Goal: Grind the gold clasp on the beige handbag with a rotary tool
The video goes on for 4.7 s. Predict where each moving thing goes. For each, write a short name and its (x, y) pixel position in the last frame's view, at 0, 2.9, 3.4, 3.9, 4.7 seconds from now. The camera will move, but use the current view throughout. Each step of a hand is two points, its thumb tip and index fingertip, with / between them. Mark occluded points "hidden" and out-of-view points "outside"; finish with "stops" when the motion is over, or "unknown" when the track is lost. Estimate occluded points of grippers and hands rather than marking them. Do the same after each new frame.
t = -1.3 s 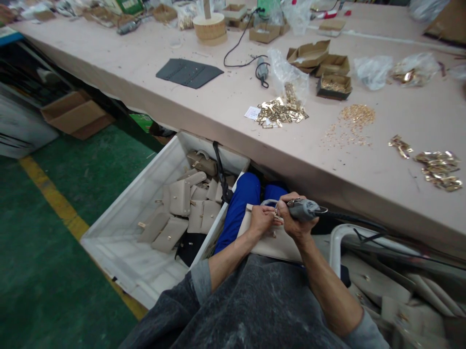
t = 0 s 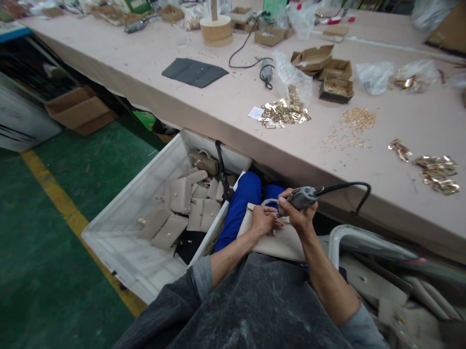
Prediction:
grey corded rotary tool: (300, 199) hidden outside (449, 207) (440, 204)
beige handbag with gold clasp: (275, 238) (214, 180) stops
left hand: (279, 215)/(278, 212) (271, 225)/(274, 221) (268, 215)/(271, 215) (272, 218)/(273, 215) (275, 219)/(275, 218)

